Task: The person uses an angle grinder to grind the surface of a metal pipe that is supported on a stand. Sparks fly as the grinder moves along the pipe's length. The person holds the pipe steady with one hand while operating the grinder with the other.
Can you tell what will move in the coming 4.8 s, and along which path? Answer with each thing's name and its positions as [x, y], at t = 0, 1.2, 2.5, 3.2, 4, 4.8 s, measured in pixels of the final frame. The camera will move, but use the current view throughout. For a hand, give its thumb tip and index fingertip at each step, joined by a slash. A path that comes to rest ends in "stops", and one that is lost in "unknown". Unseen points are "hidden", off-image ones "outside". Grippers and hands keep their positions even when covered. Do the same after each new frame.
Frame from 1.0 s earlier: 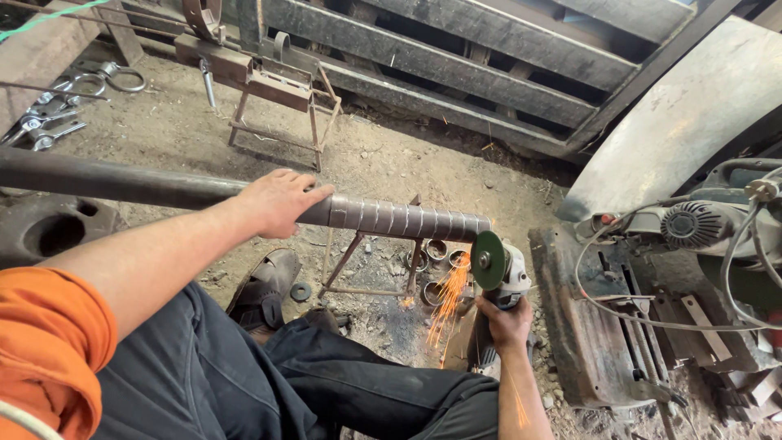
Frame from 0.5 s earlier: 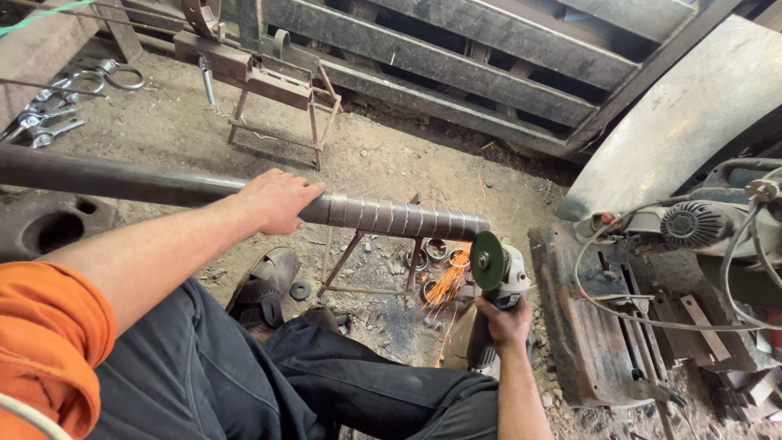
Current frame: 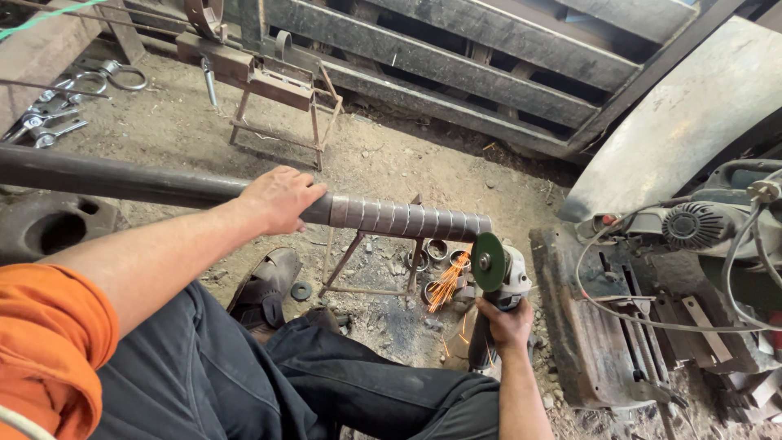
left hand: [302, 230]/[320, 188] [300, 206]/[328, 184] [307, 228]/[330, 185] stops

